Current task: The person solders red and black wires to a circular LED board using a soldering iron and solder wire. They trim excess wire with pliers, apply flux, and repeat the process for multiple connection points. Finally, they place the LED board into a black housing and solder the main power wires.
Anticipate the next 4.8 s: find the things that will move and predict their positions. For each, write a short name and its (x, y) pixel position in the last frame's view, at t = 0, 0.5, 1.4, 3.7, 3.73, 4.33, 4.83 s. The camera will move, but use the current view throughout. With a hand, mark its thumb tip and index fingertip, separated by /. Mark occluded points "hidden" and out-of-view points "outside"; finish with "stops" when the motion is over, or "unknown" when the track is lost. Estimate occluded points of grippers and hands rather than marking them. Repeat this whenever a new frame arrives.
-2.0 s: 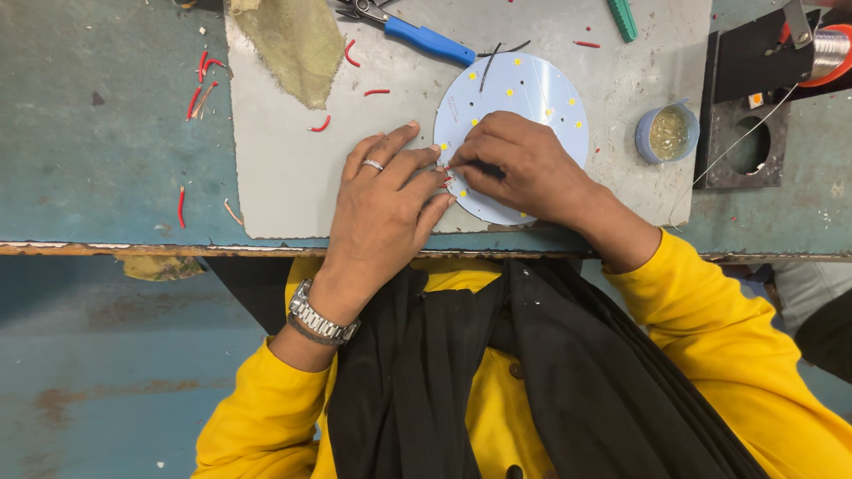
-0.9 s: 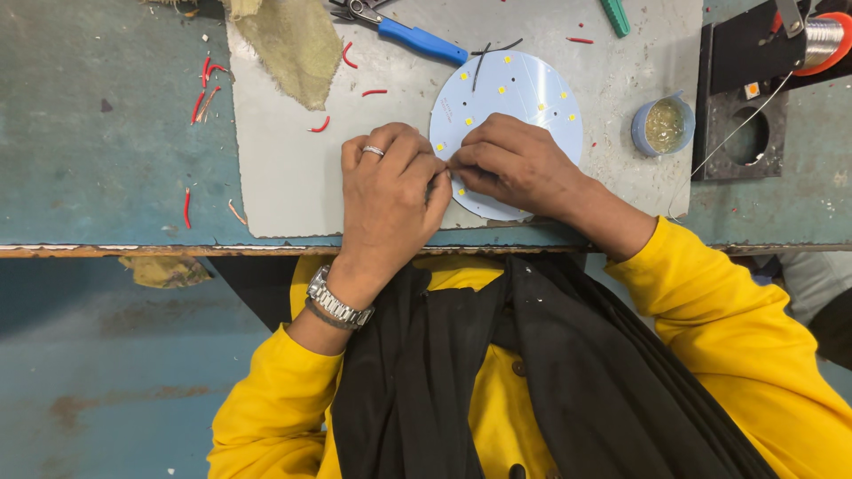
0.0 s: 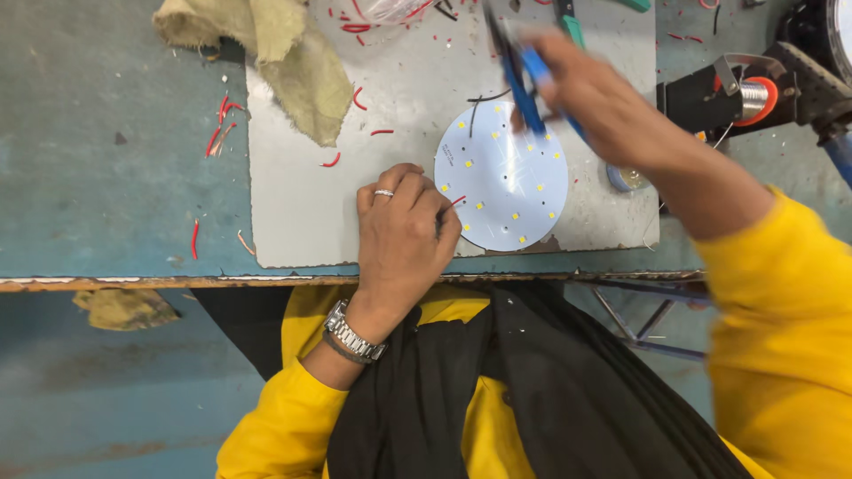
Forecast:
blue-handled flush cutters: (522, 77) (507, 221) (493, 218) (386, 67) stops
green-handled wire stripper: (575, 16) (575, 16) (575, 16) (637, 31) (638, 31) (527, 222) (511, 225)
short red wire: (458, 201) (455, 199) (454, 198) (453, 210) (453, 209) (446, 196) (443, 193)
left hand: (449, 210)/(443, 209) (450, 209)/(440, 202) (448, 209)/(438, 203) (449, 239)/(450, 212) (449, 238)/(450, 211) (445, 227)/(443, 198) (443, 229)/(440, 198)
right hand: (534, 100)/(508, 64) (494, 221)/(490, 230) (483, 222)/(489, 225) unknown

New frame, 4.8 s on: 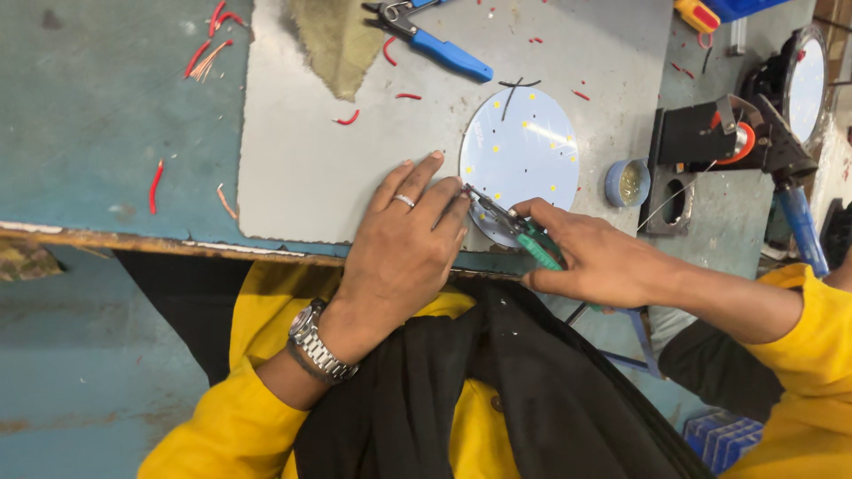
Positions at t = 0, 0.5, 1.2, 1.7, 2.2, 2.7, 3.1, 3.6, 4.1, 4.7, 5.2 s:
green-handled wire stripper: (519, 233) (518, 237) (517, 237) (517, 236) (522, 236) (515, 233) (610, 154) (575, 72) (598, 109) stops
short red wire: (466, 190) (465, 193) (462, 192) (464, 190) (482, 190) (475, 194) (487, 205) (488, 210) (484, 216) stops
left hand: (460, 230)/(461, 196) (458, 233)/(458, 200) (457, 234)/(457, 199) (459, 233)/(459, 199) (478, 202)/(475, 194) (473, 208)/(465, 192) (484, 214)/(476, 207) (481, 216)/(479, 207) (468, 222)/(482, 209) (481, 223)/(487, 208) (480, 224)/(480, 211)
right hand: (527, 284)/(516, 217) (527, 287)/(508, 218) (532, 286)/(505, 225) (530, 283)/(505, 224) (538, 277)/(512, 223) (537, 279)/(510, 235) (613, 186)/(594, 123) (560, 90)/(577, 79) (541, 230)/(545, 189) (538, 222)/(539, 193) (536, 219)/(538, 192)

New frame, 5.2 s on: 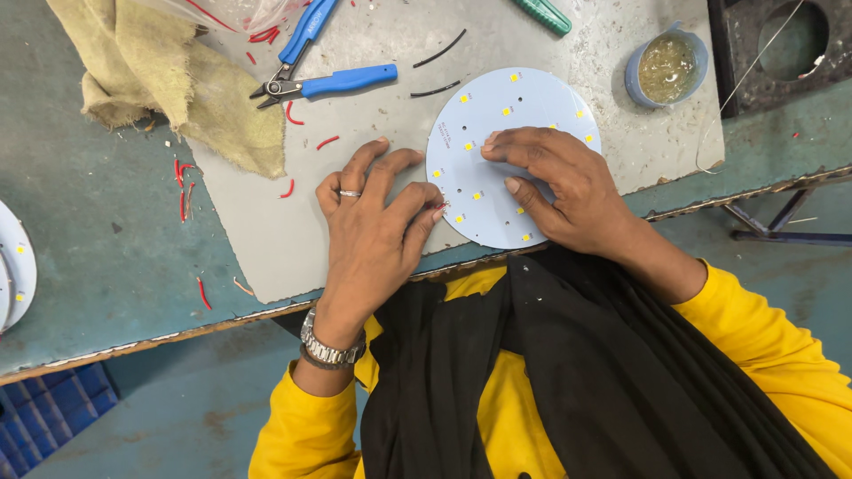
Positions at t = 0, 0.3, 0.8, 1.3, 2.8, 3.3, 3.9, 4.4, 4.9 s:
small blue flux cup: (666, 69) (666, 69) (666, 69) (671, 88) (630, 115) (477, 183) (461, 184) (461, 189) (459, 195)
short red wire: (443, 206) (444, 211) (452, 219) (454, 221) (440, 210) (441, 203) (442, 198) stops
left hand: (441, 214)/(434, 203) (441, 219)/(436, 207) (445, 225)/(440, 215) (446, 219)/(443, 215) (435, 214)/(426, 197) (437, 236)/(436, 214) unknown
right hand: (506, 182)/(493, 154) (530, 182)/(520, 152) (724, 107)/(808, 58) (698, 94)/(766, 35) (584, 145)/(705, 45) (478, 200)/(484, 138) (470, 197)/(471, 148) (472, 202)/(472, 150) (475, 206)/(475, 154)

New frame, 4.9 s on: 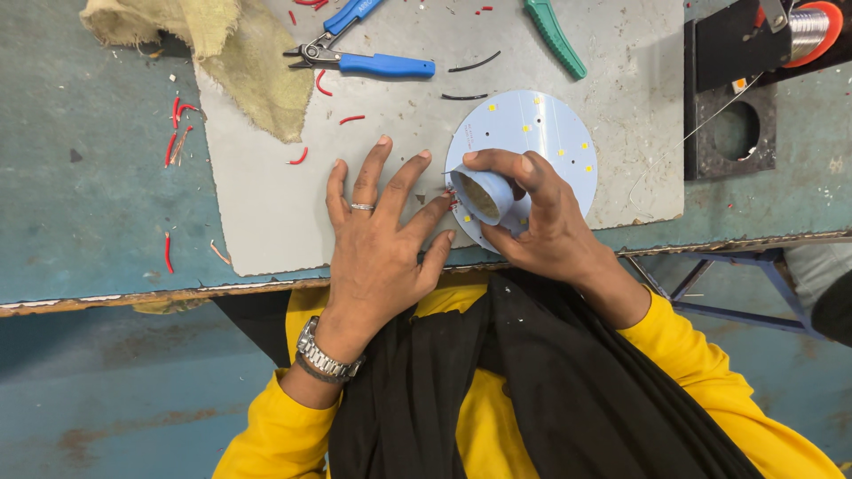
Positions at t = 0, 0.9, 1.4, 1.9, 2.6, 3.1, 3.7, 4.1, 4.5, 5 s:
small blue flux cup: (483, 194) (650, 105) (673, 103) stops
short red wire: (451, 198) (463, 203) (475, 204) (475, 204) (472, 202) (466, 204) (427, 210) (411, 213) (436, 213) (448, 214)
left hand: (449, 236)/(447, 203) (454, 207)/(454, 202) (465, 220)/(472, 206) (466, 221)/(471, 201) (466, 220)/(468, 198) (459, 223)/(461, 202) (432, 225)/(435, 208) (402, 230)/(403, 211) (429, 225)/(428, 209) (439, 226)/(439, 212)
right hand: (475, 216)/(517, 154) (603, 141)/(747, 72) (553, 208)/(635, 136) (520, 225)/(572, 145) (803, 181)/(831, 152) outside outside outside/(846, 252) outside/(829, 243) (849, 272)/(824, 272)

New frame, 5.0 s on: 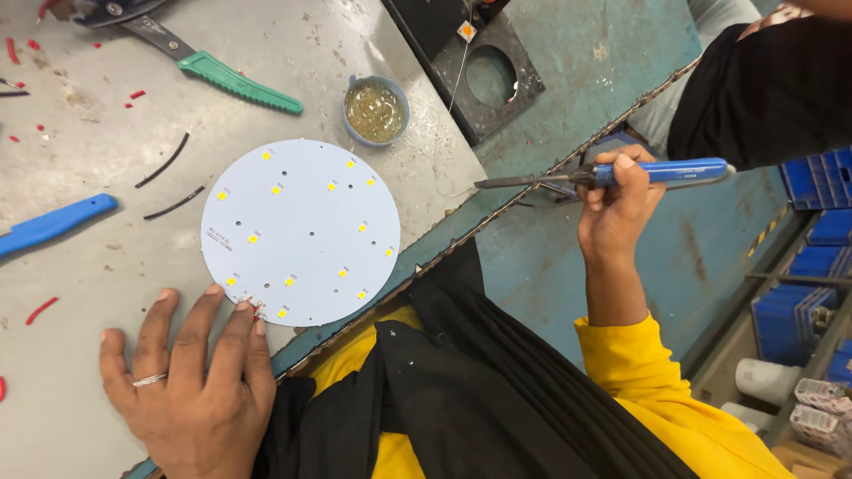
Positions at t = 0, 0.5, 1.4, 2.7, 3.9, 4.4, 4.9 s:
blue soldering iron: (619, 174) (611, 179) (441, 195) (443, 230) (450, 219) (441, 225) (450, 212)
short red wire: (256, 310) (258, 309) (268, 288) (270, 290) (281, 284) stops
left hand: (252, 327)/(244, 315) (255, 324)/(245, 315) (271, 309)/(266, 295) (268, 309)/(265, 292) (275, 285)/(249, 288) stops
right hand: (626, 160)/(612, 166) (621, 165)/(609, 169) (407, 202)/(409, 193) (394, 241)/(409, 228) (411, 233)/(414, 212) (394, 241)/(400, 221) (415, 224)/(417, 204)

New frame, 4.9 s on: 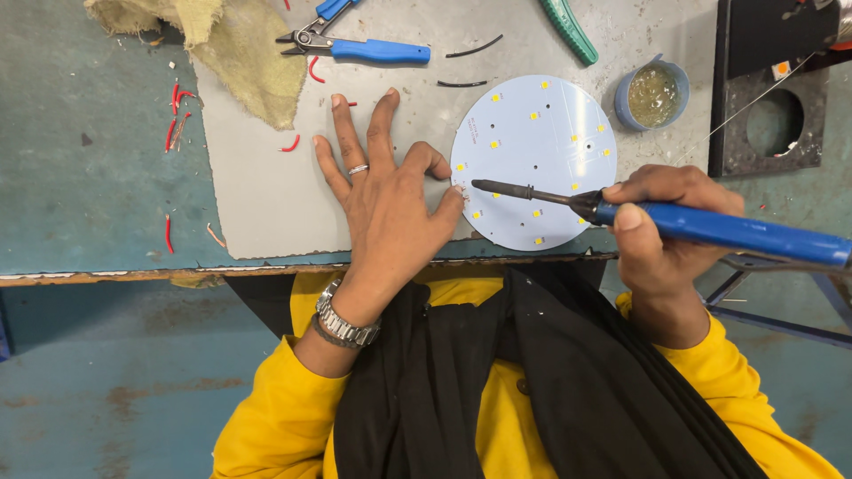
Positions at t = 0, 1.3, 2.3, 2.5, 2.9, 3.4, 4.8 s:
blue soldering iron: (659, 220) (842, 314) (799, 293) (794, 288) (798, 285) (788, 269) (653, 207)
short red wire: (462, 193) (433, 207) (433, 209) (434, 208) (436, 208) (436, 206) (461, 195)
left hand: (457, 193)/(439, 186) (433, 208)/(410, 194) (430, 211)/(409, 199) (430, 210)/(410, 200) (431, 208)/(412, 197) (432, 207)/(411, 199) (453, 192)/(439, 183)
right hand: (624, 210)/(627, 197) outside (808, 281)/(799, 277) (802, 275)/(792, 270) (812, 271)/(798, 266) (803, 257)/(799, 255) (622, 196)/(620, 192)

